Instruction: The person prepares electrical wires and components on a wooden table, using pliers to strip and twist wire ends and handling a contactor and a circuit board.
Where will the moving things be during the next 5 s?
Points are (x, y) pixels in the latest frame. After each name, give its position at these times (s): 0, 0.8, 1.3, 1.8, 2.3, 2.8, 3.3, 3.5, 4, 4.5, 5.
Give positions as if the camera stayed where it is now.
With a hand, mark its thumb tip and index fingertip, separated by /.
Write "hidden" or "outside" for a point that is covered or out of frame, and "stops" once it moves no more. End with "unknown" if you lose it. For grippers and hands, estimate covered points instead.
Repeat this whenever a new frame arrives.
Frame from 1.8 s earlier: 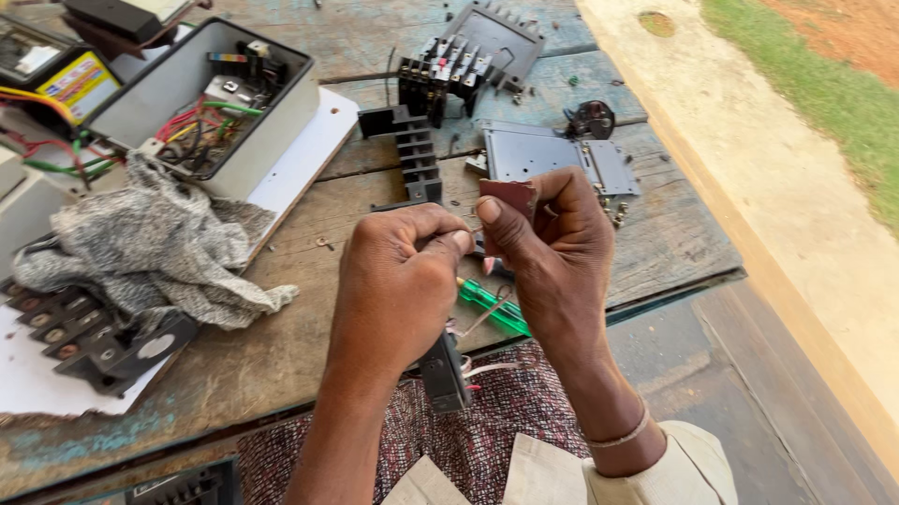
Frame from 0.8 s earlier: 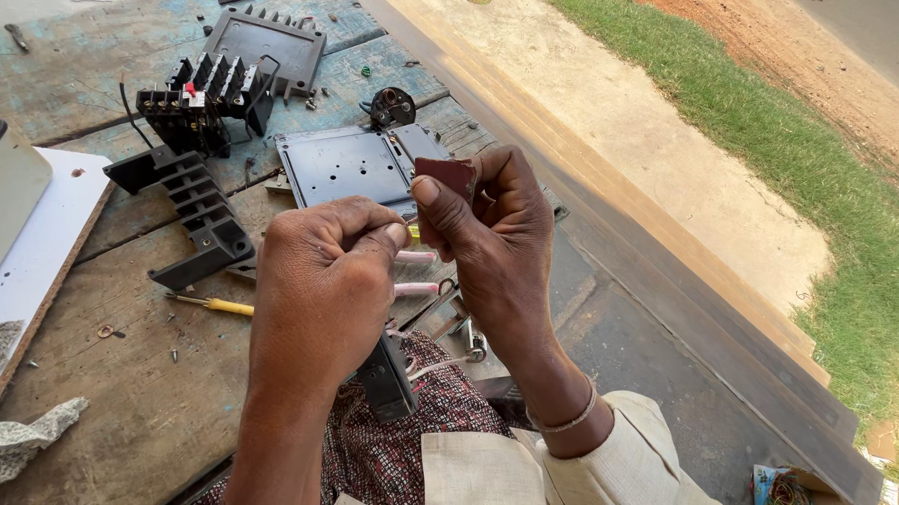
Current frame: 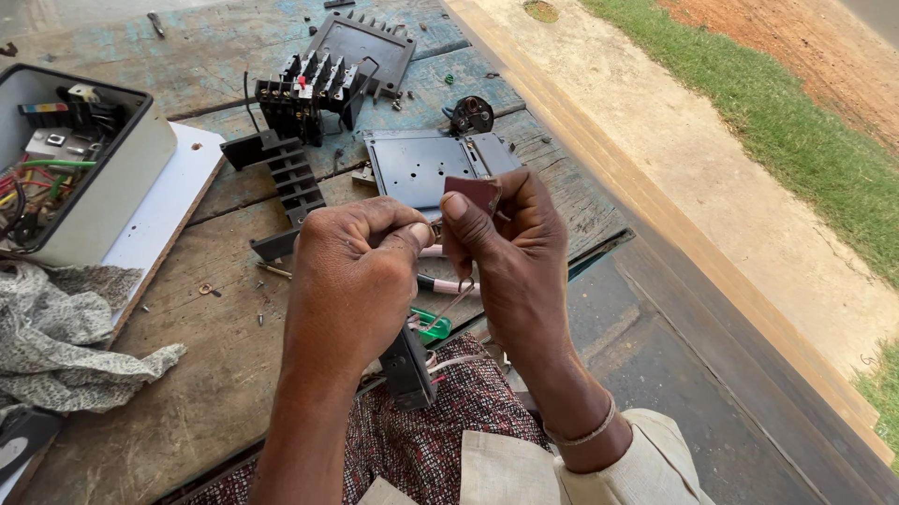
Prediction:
small reddish-brown sandpaper piece: (472, 196) (428, 216) (393, 215) (386, 207) (383, 232) (379, 258) (378, 256) (373, 227) (429, 206) (388, 256) (332, 262)
black coil assembly with copper leads and small circuit board: (405, 365) (375, 375) (344, 391) (340, 413) (340, 428) (325, 444) (328, 438) (327, 435) (318, 432) (309, 310) (301, 334)
left hand: (416, 235)/(434, 238) (379, 234)/(393, 238) (341, 249)/(357, 251) (340, 267)/(352, 262) (332, 274)/(342, 270) (317, 282)/(331, 274) (317, 282)/(332, 277) (319, 283)/(332, 283) (308, 290)/(313, 286) (277, 306)/(282, 267) (280, 290)/(281, 286)
right hand: (457, 198)/(478, 205) (407, 220)/(433, 222) (377, 219)/(404, 227) (372, 214)/(397, 226) (364, 240)/(391, 249) (360, 256)/(394, 259) (352, 258)/(389, 267) (356, 237)/(388, 248) (411, 209)/(429, 220) (374, 256)/(373, 258) (312, 269)/(326, 260)

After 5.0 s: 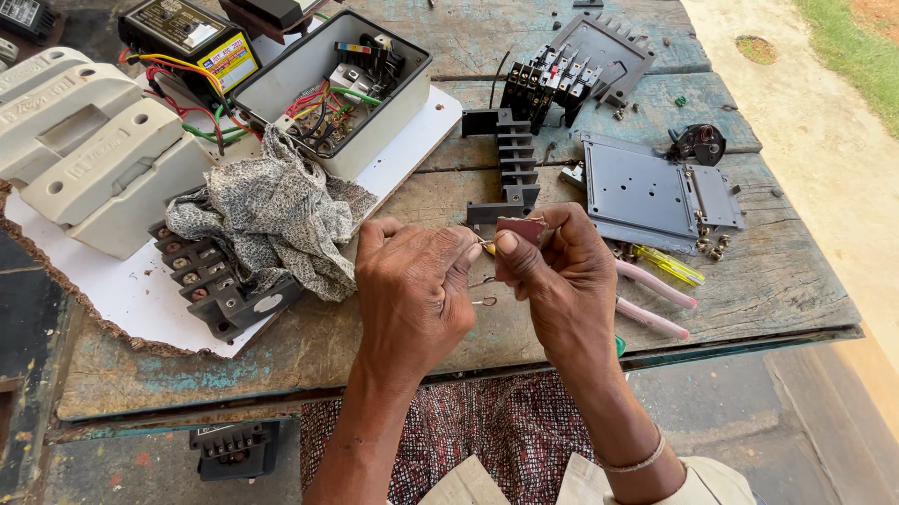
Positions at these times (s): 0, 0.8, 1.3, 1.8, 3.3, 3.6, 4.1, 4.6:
small reddish-brown sandpaper piece: (520, 236) (584, 226) (530, 212) (535, 211) (565, 231) (545, 261) (535, 315) (567, 279)
black coil assembly with copper leads and small circuit board: (478, 289) (481, 292) (484, 294) (482, 297) (475, 242) (385, 280) (413, 324) (400, 297)
left hand: (473, 245)/(475, 241) (469, 241)/(471, 245) (472, 243)/(477, 244) (468, 242)/(473, 247) (438, 261)/(459, 233) (459, 284)/(466, 269) (482, 371)/(481, 342) (479, 353)/(474, 313)
right hand: (503, 236)/(513, 232) (566, 233)/(574, 234) (514, 218)/(527, 224) (508, 210)/(523, 212) (555, 229)/(548, 238) (540, 257)/(529, 261) (518, 326)/(527, 320) (558, 287)/(557, 295)

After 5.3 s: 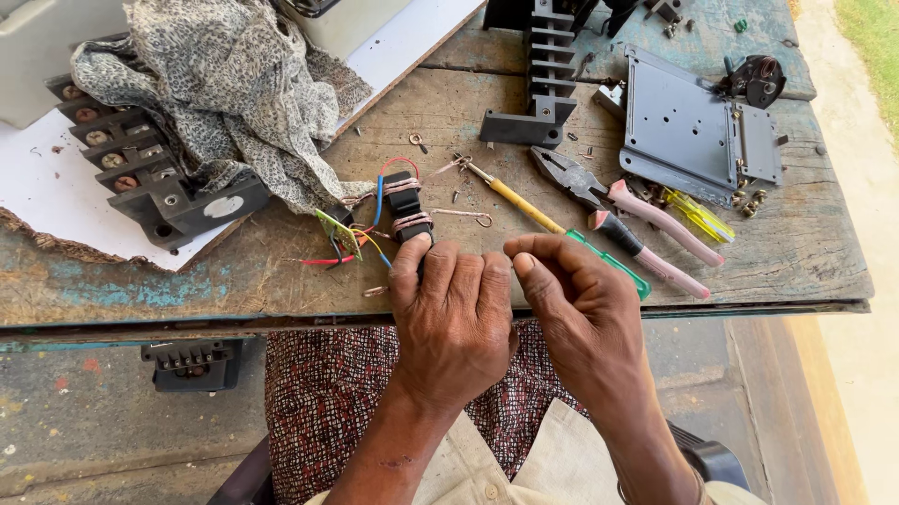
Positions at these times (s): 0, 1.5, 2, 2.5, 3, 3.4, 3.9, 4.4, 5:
small reddish-brown sandpaper piece: hidden (541, 270) (547, 247) (538, 240) (642, 219) hidden hidden hidden hidden
black coil assembly with copper leads and small circuit board: (407, 215) (406, 217) (408, 213) (406, 212) (399, 214) (425, 206) (421, 225) (424, 217) (438, 144)
left hand: (503, 278)/(496, 257) (509, 274)/(496, 255) (500, 288)/(497, 260) (502, 291)/(492, 259) (490, 290)/(489, 257) (448, 260)/(437, 216) (431, 199)/(383, 138) (465, 240)/(398, 134) (460, 184)/(437, 38)
right hand: (522, 260)/(510, 246) (521, 268)/(549, 221) (523, 242)/(545, 201) (516, 237)/(534, 196) (621, 222)/(616, 201) (566, 250)/(550, 247) (525, 264)/(515, 276) (527, 261)/(514, 256) (508, 244)/(500, 231)

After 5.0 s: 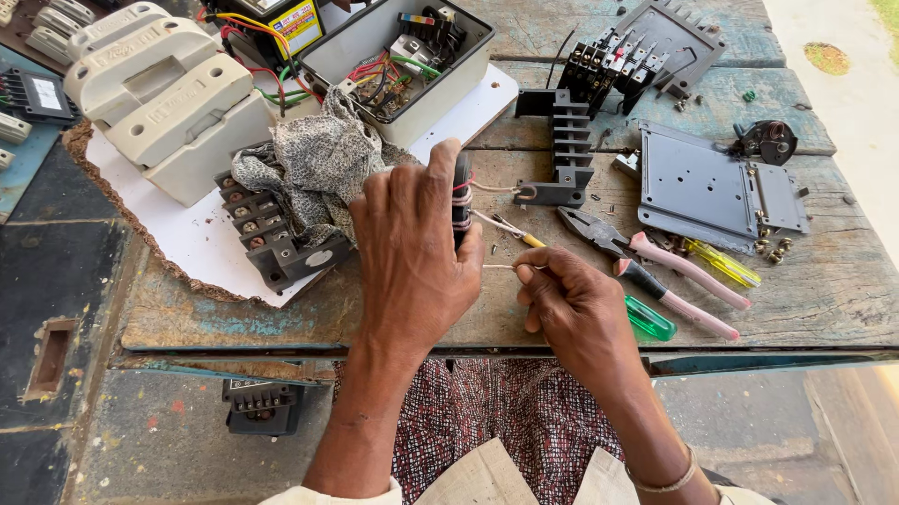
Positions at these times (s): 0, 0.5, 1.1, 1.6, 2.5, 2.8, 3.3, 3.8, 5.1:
small reddish-brown sandpaper piece: hidden hidden (557, 263) (518, 256) (518, 255) (519, 252) (518, 265) (523, 245) (526, 267)
black coil assembly with copper leads and small circuit board: (459, 201) (428, 210) (417, 222) (409, 230) (405, 227) (405, 226) (403, 222) (407, 221) (413, 219)
left hand: (479, 229)/(451, 133) (493, 281)/(501, 251) (494, 274)/(488, 267) (485, 270)/(482, 279) (486, 271)/(481, 282) (488, 270)/(480, 280) (488, 264)/(480, 278) (490, 270)/(480, 281) (484, 280)/(481, 282)
right hand: (522, 275)/(516, 266) (522, 267)/(521, 255) (548, 267)/(545, 253) (506, 244)/(508, 241) (506, 249)/(516, 247) (508, 248)/(521, 245) (503, 254)/(518, 251) (509, 238)/(525, 239) (516, 250)/(531, 247)

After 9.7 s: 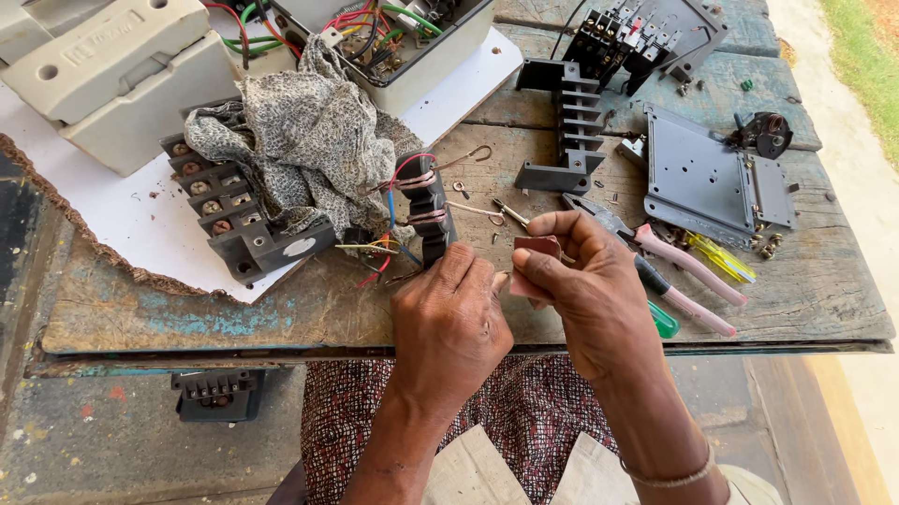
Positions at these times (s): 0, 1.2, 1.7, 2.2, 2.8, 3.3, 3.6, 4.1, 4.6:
small reddish-brown sandpaper piece: (534, 264) (559, 250) (519, 270) (524, 282) (517, 285) stops
black coil assembly with copper leads and small circuit board: (424, 208) (419, 206) (425, 204) (431, 200) (439, 203) stops
left hand: (493, 280)/(492, 283) (487, 272)/(490, 261) (493, 267)/(493, 261) (487, 269)/(491, 266) (483, 279)/(490, 272) (485, 277)/(492, 270) (486, 282)/(492, 277) (481, 279)/(488, 272) (475, 278)/(487, 265)
right hand: (524, 251)/(531, 231) (559, 268)/(540, 267) (527, 276)/(509, 261) (535, 284)/(521, 262) (524, 286)/(507, 269) (529, 291)/(513, 273) (528, 289)/(514, 266) (525, 293)/(513, 269) (525, 294)/(514, 279)

